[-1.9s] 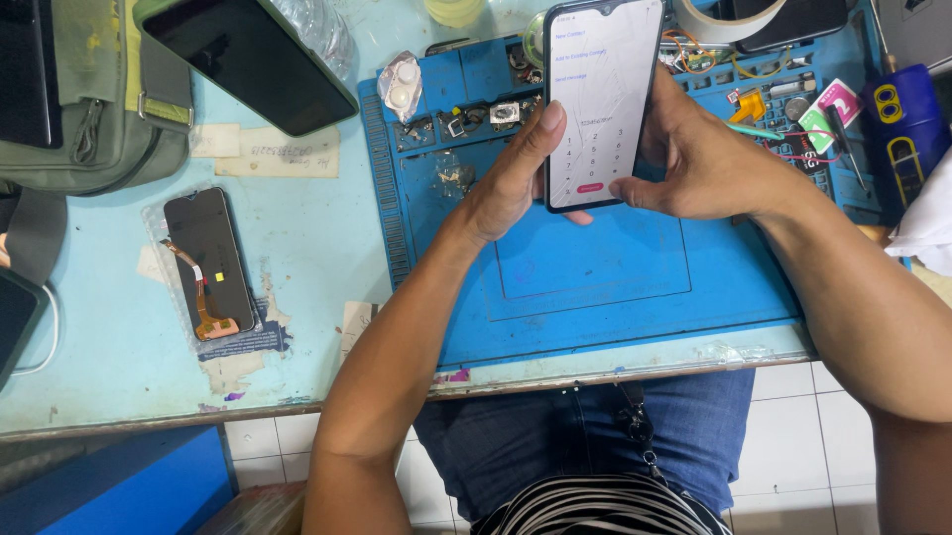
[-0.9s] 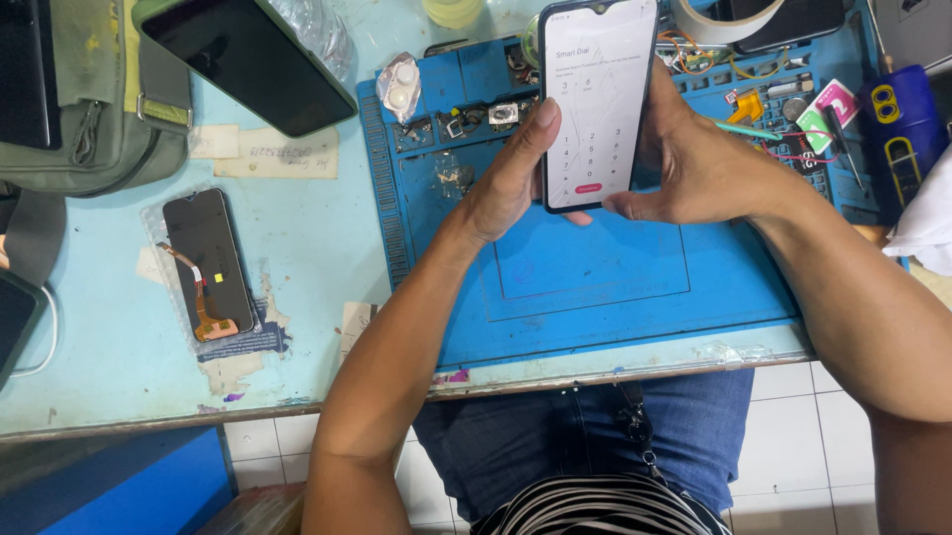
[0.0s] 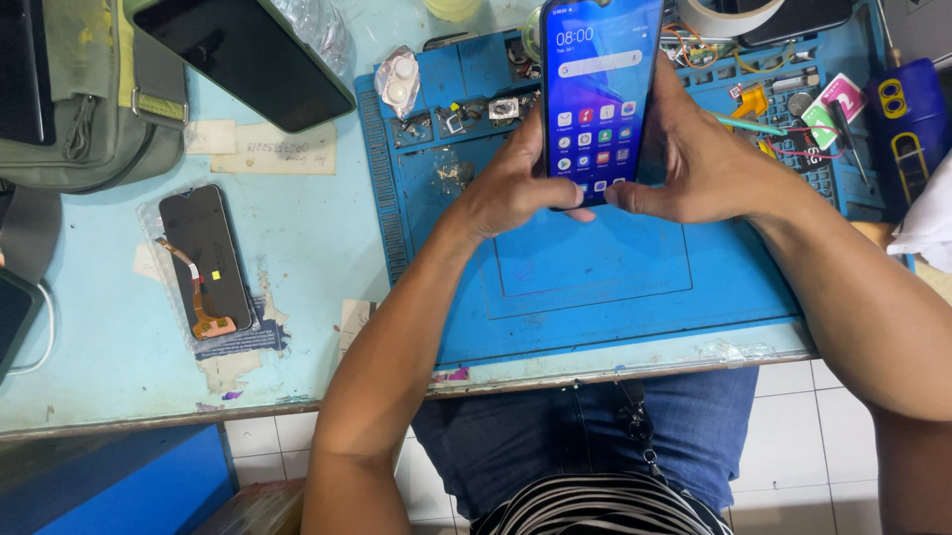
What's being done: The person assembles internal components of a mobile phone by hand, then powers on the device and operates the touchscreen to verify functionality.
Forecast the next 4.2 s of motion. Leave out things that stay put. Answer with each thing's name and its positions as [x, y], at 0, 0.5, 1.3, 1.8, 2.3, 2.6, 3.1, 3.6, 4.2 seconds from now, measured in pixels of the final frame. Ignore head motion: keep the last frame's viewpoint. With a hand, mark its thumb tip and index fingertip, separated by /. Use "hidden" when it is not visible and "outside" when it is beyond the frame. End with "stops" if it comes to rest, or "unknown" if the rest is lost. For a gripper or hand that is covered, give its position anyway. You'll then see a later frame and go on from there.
smartphone with cracked screen: [598, 98] [615, 105] [626, 131] [634, 132] [633, 131] [635, 129] [632, 128] [636, 126] [583, 90]
left hand: [576, 195]/[583, 83] [539, 103]/[610, 94] [558, 115]/[626, 123] [567, 118]/[631, 128] [569, 115]/[632, 135] [570, 115]/[632, 129] [570, 109]/[632, 132] [571, 109]/[628, 130] [510, 85]/[586, 55]
right hand: [610, 195]/[627, 25] [656, 100]/outside [660, 91]/[666, 21] [699, 81]/[684, 23] [703, 75]/[676, 31] [705, 73]/[678, 27] [690, 87]/[678, 18] [658, 95]/[681, 24] [592, 193]/[638, 26]

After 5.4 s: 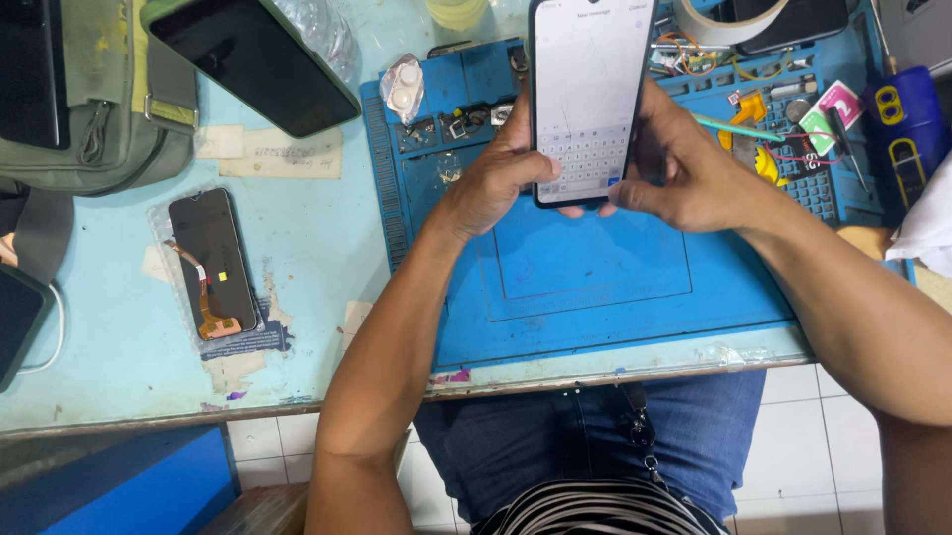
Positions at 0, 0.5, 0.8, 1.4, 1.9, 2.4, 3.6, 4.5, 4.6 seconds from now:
left hand: [552, 170]/[551, 57] [549, 176]/[550, 59] [544, 179]/[552, 68] [555, 175]/[555, 59] [557, 193]/[562, 66] [564, 189]/[566, 65] [559, 185]/[557, 48] [558, 191]/[560, 53] [555, 193]/[557, 58]
right hand: [607, 196]/[591, 89] [613, 185]/[587, 88] [615, 189]/[593, 87] [598, 184]/[589, 94] [590, 174]/[599, 88] [592, 164]/[601, 91] [605, 166]/[599, 101] [600, 162]/[592, 110] [605, 174]/[595, 107]

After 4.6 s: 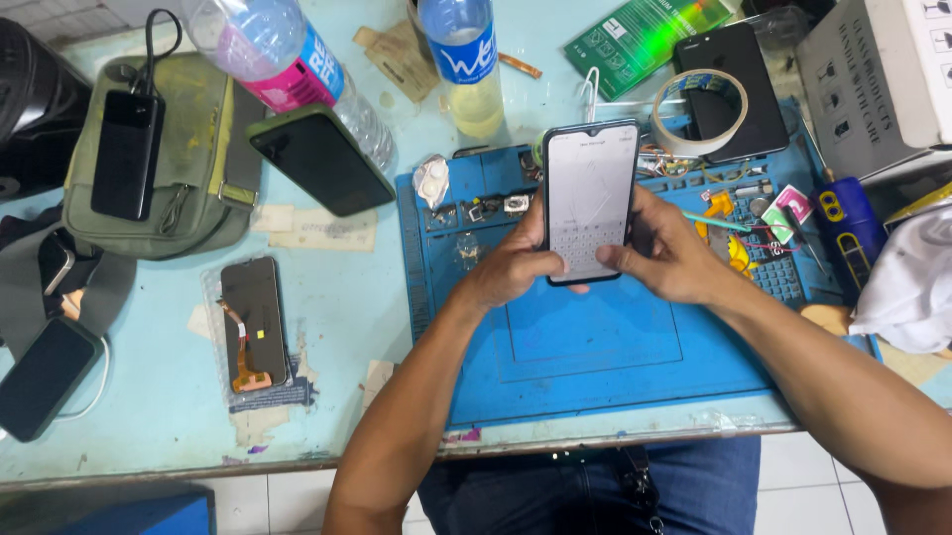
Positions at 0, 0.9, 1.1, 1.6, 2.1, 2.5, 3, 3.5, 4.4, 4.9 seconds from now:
left hand: [560, 269]/[561, 163] [558, 270]/[561, 164] [558, 269]/[560, 161] [560, 270]/[560, 163] [564, 271]/[560, 164] [589, 255]/[566, 168] [579, 255]/[555, 165] [576, 259]/[557, 167] [559, 266]/[556, 169] [548, 275]/[557, 172]
right hand: [602, 255]/[592, 201] [619, 246]/[595, 213] [620, 252]/[596, 211] [616, 255]/[592, 205] [613, 259]/[595, 205] [610, 265]/[594, 202] stops

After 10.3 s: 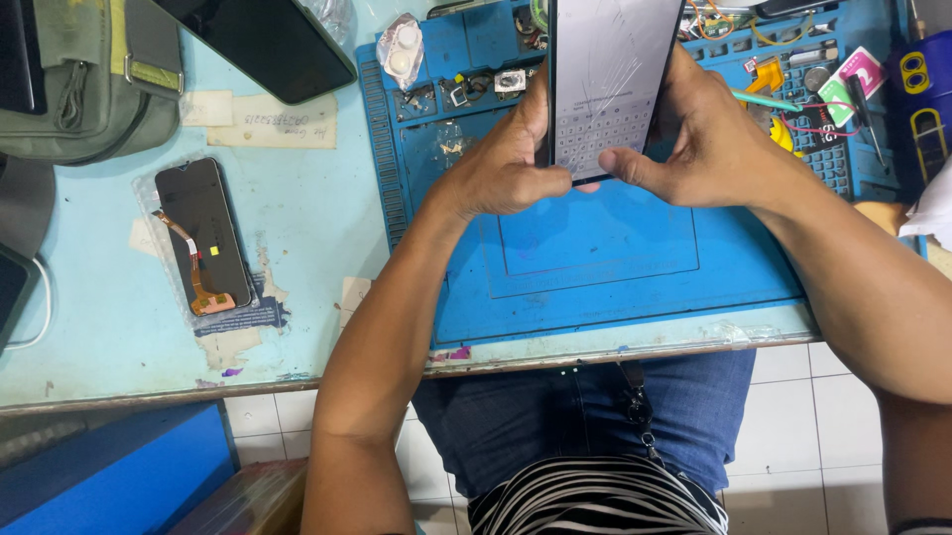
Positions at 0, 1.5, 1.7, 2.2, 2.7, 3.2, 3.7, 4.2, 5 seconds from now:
right hand: [607, 162]/[611, 50] [599, 174]/[629, 6] [593, 180]/[623, 11] [599, 176]/[625, 2] [617, 172]/[619, 24] [626, 171]/[623, 26] [620, 169]/[606, 42] [629, 168]/[613, 40] [618, 182]/[616, 34]

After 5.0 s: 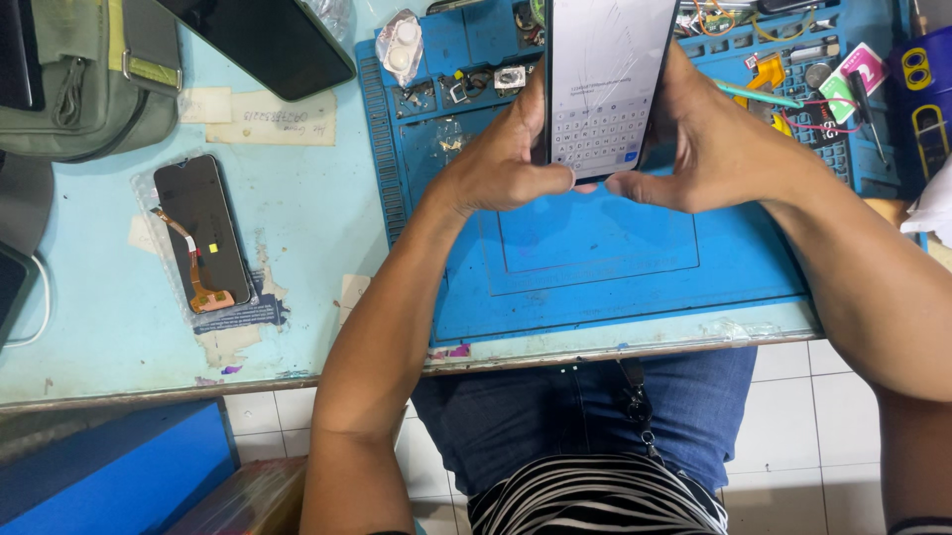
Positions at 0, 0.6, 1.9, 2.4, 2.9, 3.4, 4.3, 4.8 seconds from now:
left hand: [562, 178]/[565, 32] [562, 124]/[576, 35] [524, 59]/[598, 45] [522, 51]/[600, 42] [530, 51]/[616, 67] [518, 51]/[636, 83] stops
right hand: [621, 181]/[622, 33] [605, 188]/[631, 14] [606, 171]/[612, 23] [602, 168]/outside [619, 118]/[602, 86] [601, 190]/[637, 4] [589, 155]/[590, 82] [592, 161]/[613, 52]

